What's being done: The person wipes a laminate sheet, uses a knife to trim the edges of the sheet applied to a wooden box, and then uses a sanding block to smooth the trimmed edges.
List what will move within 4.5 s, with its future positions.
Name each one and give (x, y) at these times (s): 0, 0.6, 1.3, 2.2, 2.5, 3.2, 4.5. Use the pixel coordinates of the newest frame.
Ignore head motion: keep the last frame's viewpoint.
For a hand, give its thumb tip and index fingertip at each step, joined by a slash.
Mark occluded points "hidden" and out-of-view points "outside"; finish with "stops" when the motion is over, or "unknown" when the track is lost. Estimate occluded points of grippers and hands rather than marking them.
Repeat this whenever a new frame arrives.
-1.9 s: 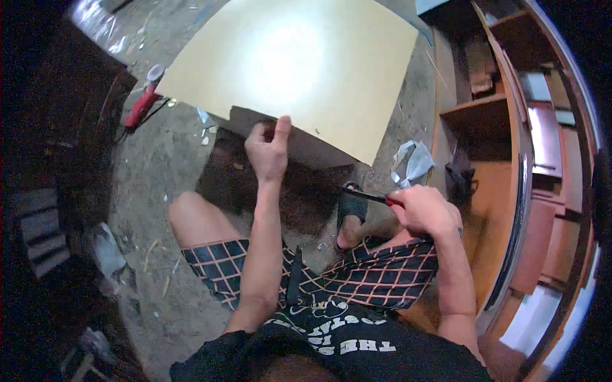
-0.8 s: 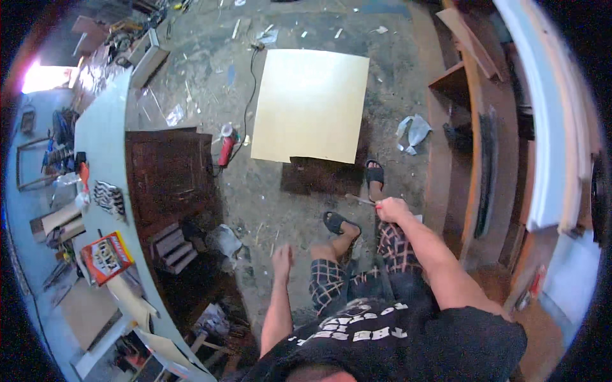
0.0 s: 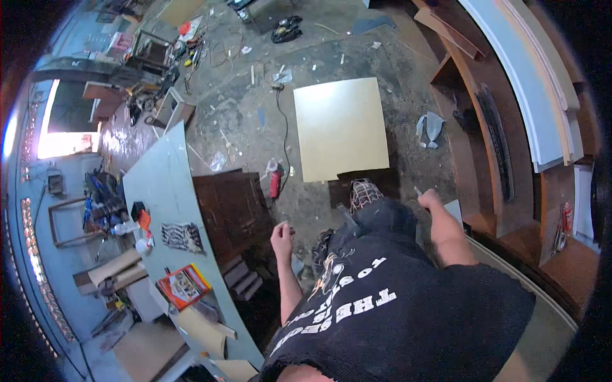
red-handled flat metal file: (419, 193) (375, 213) (329, 206) (341, 163) (340, 163) (336, 162) (319, 164)
left hand: (286, 226)/(289, 225) (244, 175)/(242, 180) (314, 122)/(318, 120) (357, 165)/(360, 163) (357, 166)/(360, 163) (353, 165)/(357, 162) (337, 168)/(340, 164)
right hand: (419, 196)/(425, 199) (367, 220)/(361, 223) (316, 207)/(318, 206) (321, 161)/(329, 167) (321, 160)/(329, 168) (319, 164)/(326, 168) (301, 167)/(307, 169)

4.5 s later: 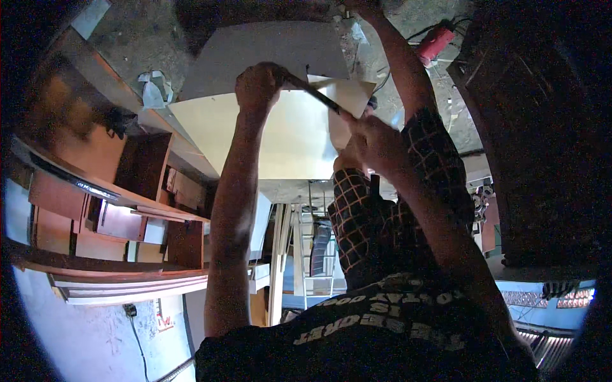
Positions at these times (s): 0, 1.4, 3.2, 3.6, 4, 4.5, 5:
red-handled flat metal file: (323, 99) (355, 96) outside (251, 151) (145, 97) hidden (117, 168)
left hand: (289, 68)/(284, 70) (312, 68)/(304, 69) (352, 149)/(357, 146) (337, 139)/(338, 130) (357, 164)/(359, 153) (331, 168)/(329, 137) (523, 78)/(523, 65)
right hand: (358, 129)/(351, 110) (380, 125)/(370, 107) outside (293, 168)/(301, 164) (159, 87)/(162, 68) unknown

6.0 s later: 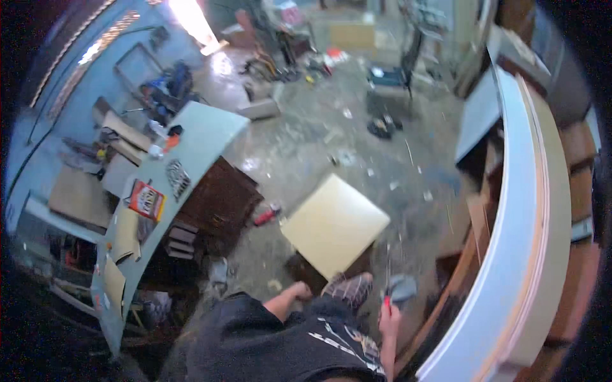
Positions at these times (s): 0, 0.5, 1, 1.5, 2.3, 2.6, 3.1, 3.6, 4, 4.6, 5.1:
red-handled flat metal file: (388, 279) (421, 217) (410, 158) (372, 168) (335, 195) (282, 188) (273, 201) (247, 214) (301, 254) (324, 266) (325, 265)
wooden box with cream laminate top: (335, 225) (335, 225) (335, 225) (335, 225) (335, 225) (324, 227) (327, 221) (310, 218) (314, 246) stops
left hand: (308, 292)/(306, 293) (348, 239)/(347, 240) (338, 222)/(339, 228) (375, 274)/(378, 276) (350, 252)/(352, 258) (348, 234)/(349, 238) (354, 235)/(354, 236) (344, 220)/(341, 227) (334, 269)/(334, 273) (321, 281)/(319, 281) (323, 280)/(319, 280)
right hand: (384, 302)/(381, 307) (421, 233)/(419, 242) (413, 173)/(417, 177) (384, 165)/(387, 166) (347, 180)/(349, 181) (292, 178)/(294, 178) (279, 195)/(283, 193) (255, 204)/(252, 204) (305, 241)/(300, 245) (325, 254)/(320, 260) (326, 252)/(322, 261)

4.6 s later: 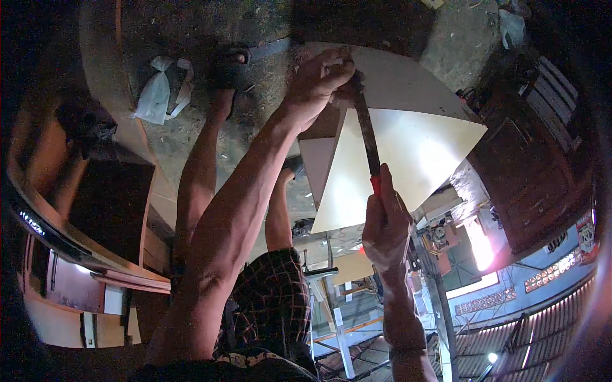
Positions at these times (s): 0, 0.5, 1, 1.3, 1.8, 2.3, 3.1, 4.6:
red-handled flat metal file: (369, 143) (363, 137) (357, 142) (369, 148) (346, 125) (353, 137) (350, 153) (345, 202)
left hand: (356, 69)/(356, 59) (348, 69)/(352, 57) (334, 69)/(327, 44) (353, 75)/(352, 59) (334, 69)/(332, 56) (342, 78)/(345, 70) (333, 99)/(336, 92) (328, 144)/(331, 138)
right hand: (380, 198)/(387, 166) (375, 196)/(381, 163) (366, 208)/(373, 177) (388, 216)/(389, 183) (360, 182)/(360, 154) (368, 197)/(364, 172) (354, 205)/(355, 183) (342, 238)/(343, 224)

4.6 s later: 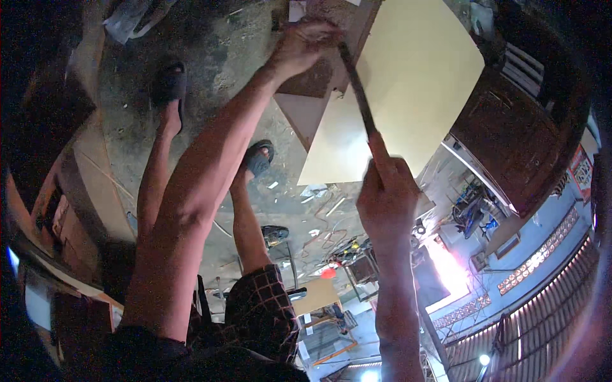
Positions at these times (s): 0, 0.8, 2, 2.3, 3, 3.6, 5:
red-handled flat metal file: (363, 107) (344, 118) (328, 140) (320, 153) (328, 173) (355, 206) (496, 78)
left hand: (336, 40)/(339, 36) (320, 64)/(323, 57) (296, 90)/(299, 82) (303, 98)/(308, 89) (302, 114)/(306, 102) (325, 130)/(310, 101) (314, 107)/(292, 91)
right hand: (366, 163)/(373, 126) (353, 180)/(356, 148) (335, 191)/(334, 165) (330, 203)/(329, 179) (339, 222)/(337, 204) (346, 255)/(357, 239) (476, 95)/(478, 87)

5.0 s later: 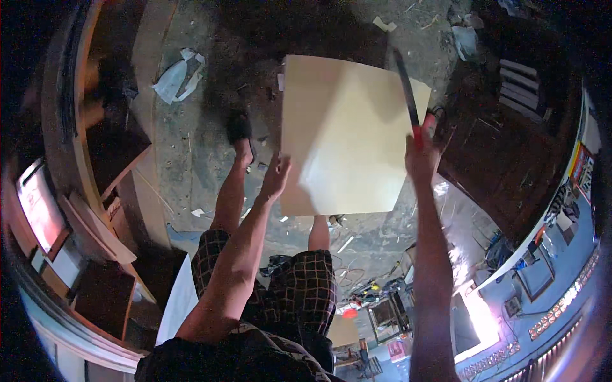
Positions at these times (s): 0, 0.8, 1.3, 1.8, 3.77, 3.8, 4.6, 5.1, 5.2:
red-handled flat metal file: (409, 100) (377, 231) (322, 145) (216, 131) (208, 121) (206, 124) (212, 122) stops
wooden box with cream laminate top: (346, 136) (301, 108) (279, 107) stops
left hand: (265, 160)/(257, 149) (214, 70)/(200, 71) (217, 172)/(201, 167) (198, 131)/(193, 130) (190, 109)/(199, 104) (190, 110)/(199, 105) (194, 109)/(193, 99) (204, 109)/(196, 95) (198, 120)/(190, 105)
right hand: (387, 125)/(392, 116) (364, 252)/(365, 247) (339, 198)/(340, 181) (243, 151)/(234, 131) (222, 141)/(207, 128) (220, 142)/(205, 129) (226, 147)/(216, 132) (229, 143)/(217, 127) (223, 146)/(210, 130)

